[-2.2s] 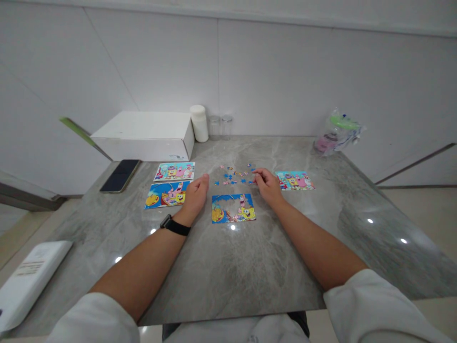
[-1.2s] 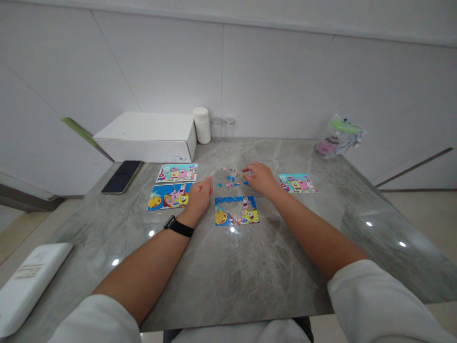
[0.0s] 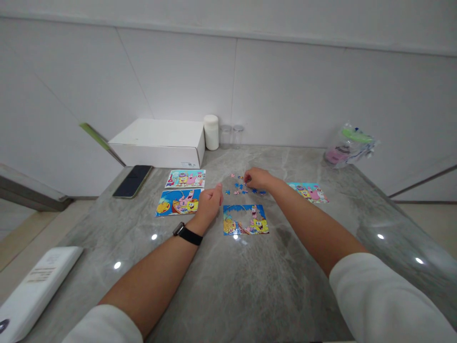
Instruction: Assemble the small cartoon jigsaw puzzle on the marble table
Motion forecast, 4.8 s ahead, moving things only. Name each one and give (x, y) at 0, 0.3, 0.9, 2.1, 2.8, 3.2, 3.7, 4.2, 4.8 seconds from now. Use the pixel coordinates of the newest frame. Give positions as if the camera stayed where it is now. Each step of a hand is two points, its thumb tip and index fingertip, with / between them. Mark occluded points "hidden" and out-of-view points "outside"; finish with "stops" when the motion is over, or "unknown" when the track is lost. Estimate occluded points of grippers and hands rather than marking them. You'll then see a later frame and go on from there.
pink and blue jigsaw piece: (246, 180) (246, 178) (247, 197) (239, 198) (239, 197) (240, 197) (241, 198) (241, 207) (238, 216)
left hand: (221, 184)/(219, 205) (221, 184)/(219, 205) (231, 193)/(231, 202) (238, 200)/(236, 204) (238, 199)/(236, 205) (239, 201)/(237, 206) (240, 201)/(237, 206) (239, 208)/(234, 214) (238, 227)/(228, 229)
right hand: (249, 185)/(245, 183) (249, 183)/(245, 182) (247, 196)/(246, 194) (239, 203)/(238, 198) (241, 202)/(241, 197) (241, 201)/(241, 197) (240, 203)/(240, 197) (239, 209)/(239, 205) (241, 216)/(237, 215)

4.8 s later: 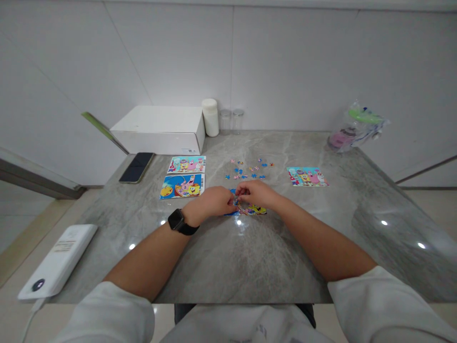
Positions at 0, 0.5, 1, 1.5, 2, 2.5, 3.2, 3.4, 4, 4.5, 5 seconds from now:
pink and blue jigsaw piece: (237, 198) (236, 201) (235, 202) (235, 201) (235, 202) (236, 202) (245, 197) (244, 196) (240, 183) (239, 183) (238, 193)
left hand: (237, 209)/(228, 210) (238, 209)/(228, 210) (237, 209)/(229, 206) (237, 209)/(229, 208) (236, 209)/(230, 207) (237, 209)/(230, 208) (239, 209)/(229, 210) (238, 209)/(229, 210) (240, 187)/(236, 192) (237, 184)/(235, 190) (238, 195)/(233, 200)
right hand: (240, 199)/(236, 198) (237, 199)/(234, 199) (239, 200)/(235, 199) (239, 197)/(236, 195) (239, 201)/(237, 200) (239, 201)/(236, 200) (249, 198)/(244, 199) (248, 196)/(244, 198) (243, 186)/(243, 185) (243, 191)/(242, 191) (239, 197)/(236, 193)

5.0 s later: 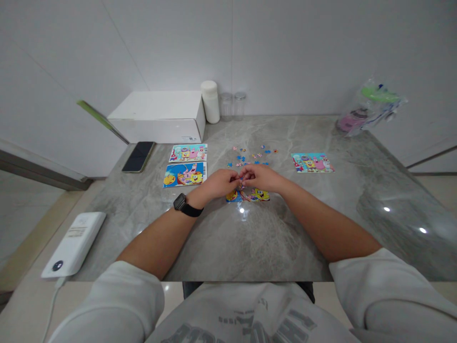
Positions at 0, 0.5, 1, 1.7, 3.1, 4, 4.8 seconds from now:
pink and blue jigsaw piece: (241, 180) (239, 184) (243, 184) (243, 188) (242, 189) (242, 192) (254, 167)
left hand: (241, 182)/(236, 187) (237, 183)/(234, 188) (241, 187)/(237, 189) (241, 190)/(237, 194) (242, 198)/(235, 198) (240, 198)/(237, 197) (238, 186)/(235, 189)
right hand: (242, 184)/(239, 180) (243, 186)/(239, 184) (248, 185)/(244, 181) (246, 189)/(242, 185) (247, 190)/(242, 188) (247, 190)/(240, 187) (256, 172)/(253, 169)

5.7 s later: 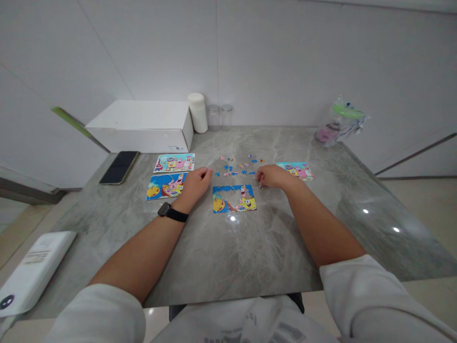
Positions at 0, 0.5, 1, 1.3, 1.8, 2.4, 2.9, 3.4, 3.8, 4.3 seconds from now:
left hand: (211, 170)/(205, 181) (209, 176)/(214, 168) (208, 179)/(219, 175) (213, 177)/(216, 176) (213, 178)/(213, 176) (214, 178)/(212, 178) (211, 174)/(211, 175) (208, 176)/(211, 173) (212, 178)/(213, 176) (212, 179)/(213, 178)
right hand: (264, 183)/(258, 182) (264, 168)/(261, 165) (256, 162)/(252, 157) (255, 163)/(251, 158) (254, 164)/(250, 160) (253, 164)/(249, 161) stops

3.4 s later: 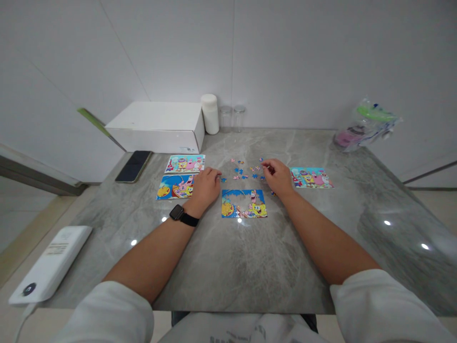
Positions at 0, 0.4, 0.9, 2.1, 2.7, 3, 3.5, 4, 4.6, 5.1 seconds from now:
red-orange jigsaw piece: (273, 164) (273, 164) (273, 164) (273, 164) (273, 164) (273, 164) (273, 164) (273, 164) (274, 165) (259, 173)
left hand: (217, 178)/(221, 175) (221, 181)/(223, 179) (222, 182)/(223, 180) (233, 184)/(236, 176) (235, 185)/(236, 179) (235, 185)/(237, 181) (235, 183)/(237, 181) (231, 176)/(233, 178) (228, 175)/(226, 185) (232, 178)/(230, 185)
right hand: (264, 168)/(261, 166) (263, 168)/(260, 167) (263, 169)/(259, 168) (256, 173)/(250, 172) (246, 171)/(243, 169) (237, 158)/(235, 156) (235, 163)/(235, 161) (264, 156)/(261, 154) (277, 170)/(274, 167) (259, 176)/(261, 173)

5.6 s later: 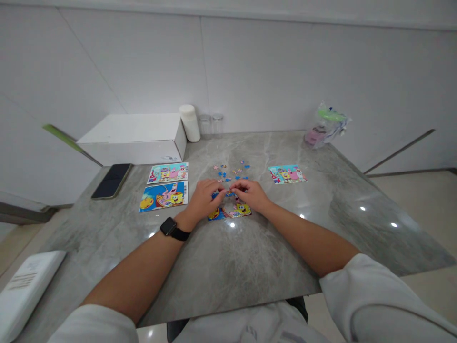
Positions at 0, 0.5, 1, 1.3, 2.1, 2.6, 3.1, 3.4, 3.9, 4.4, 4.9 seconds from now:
red-orange jigsaw piece: (229, 190) (228, 191) (239, 200) (239, 199) (238, 201) (239, 200) (244, 195) (244, 195) (250, 175) stops
left hand: (226, 191)/(224, 195) (227, 192)/(226, 197) (240, 218)/(244, 213) (241, 220)/(245, 216) (242, 220)/(245, 217) (241, 220)/(245, 216) (241, 220)/(246, 217) (241, 219)/(246, 216) (239, 210)/(243, 206) (186, 167)/(191, 182) (191, 173)/(197, 179)
right hand: (231, 191)/(229, 191) (230, 193)/(228, 190) (244, 199)/(240, 199) (244, 200)/(239, 201) (243, 200)/(239, 200) (243, 201)/(239, 200) (245, 197)/(244, 194) (245, 201)/(244, 198) (250, 173)/(250, 174) stops

